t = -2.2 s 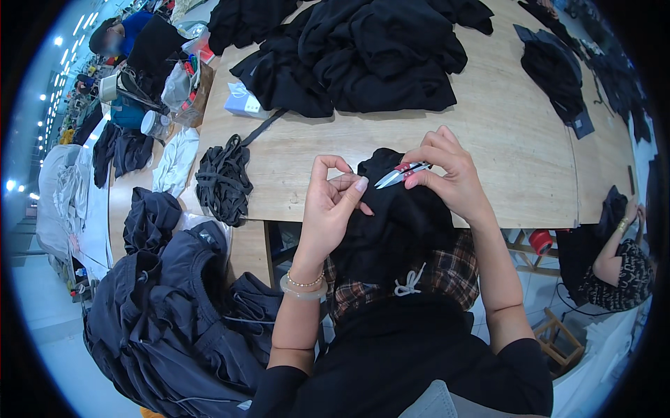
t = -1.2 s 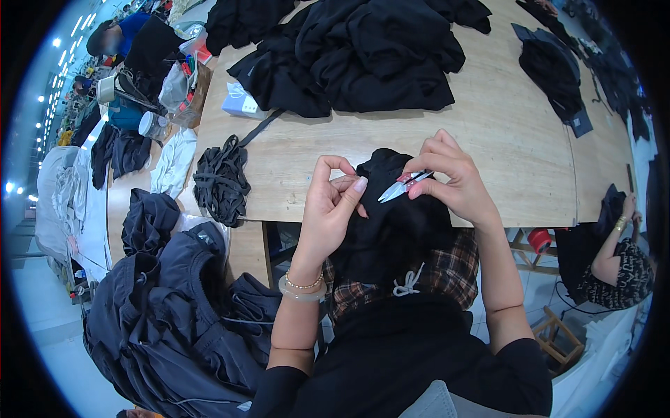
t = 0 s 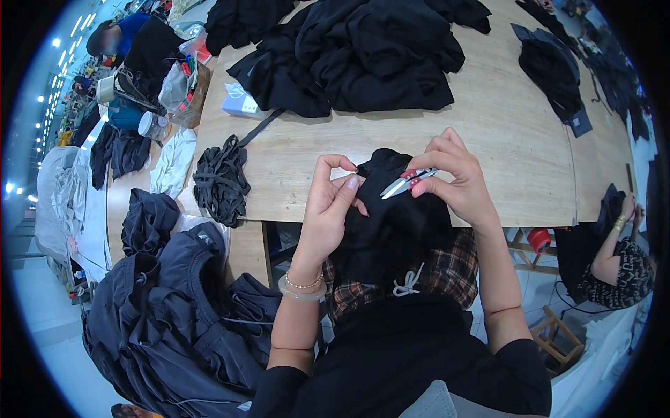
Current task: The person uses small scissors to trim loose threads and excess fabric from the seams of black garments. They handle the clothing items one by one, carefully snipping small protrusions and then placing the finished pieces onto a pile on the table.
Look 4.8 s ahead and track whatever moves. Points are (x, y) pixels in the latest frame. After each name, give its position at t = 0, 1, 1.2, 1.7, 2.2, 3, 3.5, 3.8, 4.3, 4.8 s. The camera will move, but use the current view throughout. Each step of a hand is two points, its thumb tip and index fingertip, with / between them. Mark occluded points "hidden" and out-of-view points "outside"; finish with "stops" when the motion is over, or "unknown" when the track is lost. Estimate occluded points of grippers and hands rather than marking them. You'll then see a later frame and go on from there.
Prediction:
red-handled thread snips: (407, 182) (480, 103) (455, 191) (463, 152) (461, 155) (457, 153) (438, 155) (446, 152) (460, 155) (428, 171)
black garment: (395, 217) (405, 183) (408, 186) (409, 180) stops
left hand: (357, 177)/(354, 167) (316, 145)/(331, 128) (344, 192)/(371, 176) (392, 180)/(397, 168) (407, 184)/(400, 174) (393, 173)/(391, 172) (404, 183)/(395, 177) (400, 170)/(392, 167) (406, 175)/(401, 172) (395, 164)/(393, 167)
right hand: (409, 197)/(412, 172) (479, 117)/(464, 107) (471, 182)/(451, 171) (442, 153)/(429, 150) (440, 154)/(428, 150) (437, 155)/(425, 152) (420, 156)/(412, 155) (426, 154)/(417, 152) (450, 154)/(450, 158) (426, 178)/(437, 169)

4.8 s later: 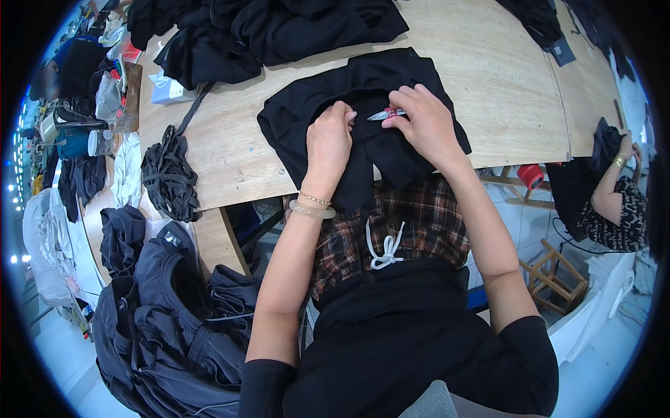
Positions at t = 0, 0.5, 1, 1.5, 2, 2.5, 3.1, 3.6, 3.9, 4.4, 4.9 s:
red-handled thread snips: (388, 113) (376, 113) (383, 111) (375, 113) (392, 113) (388, 117) (376, 117) (387, 120) (387, 120) (387, 122) (378, 129)
left hand: (348, 111)/(347, 115) (349, 111)/(348, 115) (351, 117)/(348, 115) (348, 115)/(348, 116) (347, 116)/(343, 121) (348, 121)/(343, 121) (347, 116)/(343, 118) (349, 122)/(342, 121) (346, 121)/(342, 122) (351, 132)/(347, 127) (352, 127)/(346, 126)
right hand: (388, 121)/(399, 108) (379, 120)/(385, 106) (385, 119)/(391, 105) (377, 120)/(382, 105) (391, 122)/(404, 109) (387, 124)/(399, 113) (377, 123)/(385, 111) (387, 127)/(399, 117) unknown

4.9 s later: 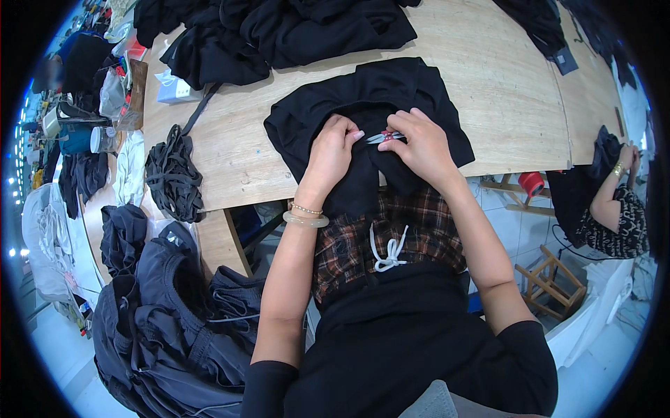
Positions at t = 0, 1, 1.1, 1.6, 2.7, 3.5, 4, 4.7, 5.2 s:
red-handled thread snips: (384, 136) (379, 137) (380, 135) (392, 122) (386, 131) (396, 115) (385, 121) (387, 108) (391, 127)
left hand: (358, 133)/(352, 132) (356, 128)/(351, 128) (352, 123)/(350, 126) (357, 127)/(354, 128) (355, 122)/(351, 124) (366, 126)/(355, 117) (352, 120)/(353, 122) (356, 133)/(348, 131) (359, 150)/(349, 130)
right hand: (383, 145)/(397, 132) (374, 144)/(384, 131) (377, 141)/(391, 129) (388, 128)/(403, 121) (376, 138)/(390, 128) (389, 117)/(401, 116) (380, 130)/(395, 119) (378, 117)/(393, 109) (388, 137)/(400, 124)

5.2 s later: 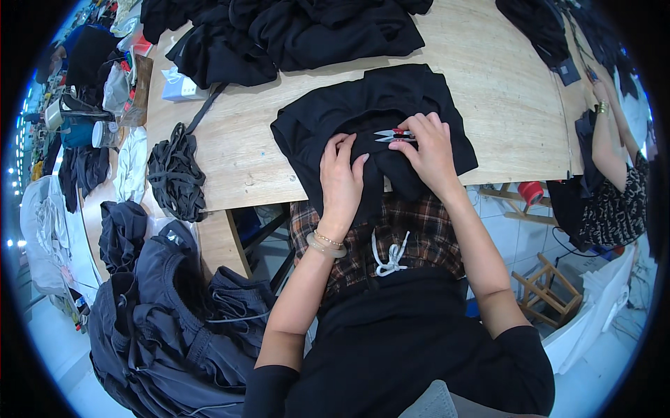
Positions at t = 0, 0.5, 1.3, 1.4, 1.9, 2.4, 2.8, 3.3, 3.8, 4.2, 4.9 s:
red-handled thread snips: (396, 135) (395, 136) (393, 134) (388, 138) (378, 135) (402, 110) (401, 112) (399, 132) (386, 134) (400, 130) (400, 125)
left hand: (363, 156)/(353, 136) (363, 156)/(354, 136) (363, 156)/(354, 136) (363, 157)/(354, 136) (363, 157)/(354, 137) (365, 136)/(359, 134) (376, 146)/(363, 133) (359, 132)/(358, 135) (361, 131)/(358, 133) (364, 143)/(358, 138) (385, 167)/(371, 135)
right hand: (393, 144)/(404, 132) (390, 145)/(403, 133) (388, 145)/(401, 133) (386, 146)/(397, 133) (378, 144)/(388, 131) (406, 112)/(401, 113) (406, 116)/(402, 117) (396, 138)/(407, 131) (384, 140)/(397, 132) (395, 137)/(408, 129) (396, 133)/(405, 126)

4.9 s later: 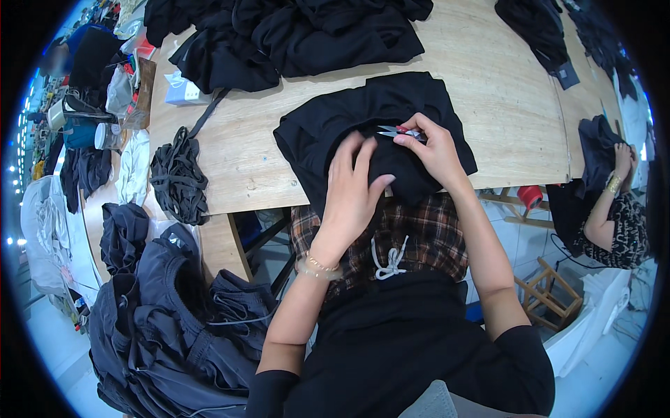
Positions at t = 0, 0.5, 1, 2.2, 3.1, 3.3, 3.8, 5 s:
red-handled thread snips: (400, 132) (402, 131) (405, 132) (417, 162) (412, 167) (408, 164) (409, 160) (421, 176)
left hand: (385, 173)/(372, 142) (386, 177)/(386, 161) (355, 164)/(359, 169) (360, 173)/(356, 173) (366, 178)/(357, 166) (369, 180)/(360, 166) (371, 179)/(369, 175) (372, 181)/(380, 182)
right hand: (396, 139)/(405, 132) (399, 135)/(406, 132) (401, 137)/(408, 133) (409, 173)/(424, 153) (407, 180)/(419, 159) (403, 176)/(414, 156) (386, 159)/(388, 156) (415, 188)/(424, 172)

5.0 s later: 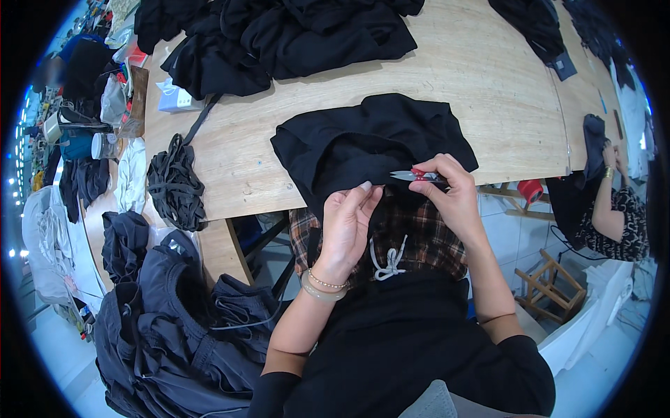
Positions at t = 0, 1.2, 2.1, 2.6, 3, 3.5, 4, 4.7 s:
red-handled thread snips: (416, 175) (409, 174) (390, 152) (410, 159) (410, 165) (405, 168) (402, 168) (414, 162)
left hand: (366, 182)/(374, 183) (368, 185)/(375, 180) (367, 186)/(371, 178) (360, 183)/(364, 170) (366, 182)/(369, 168) (364, 182)/(367, 168) (363, 183)/(367, 169) (366, 182)/(368, 175)
right hand: (410, 187)/(419, 171) (405, 186)/(415, 167) (374, 158)/(387, 162) (403, 172)/(414, 151) (404, 180)/(414, 157) (404, 180)/(412, 159) (400, 177)/(408, 156) (391, 160)/(395, 162)

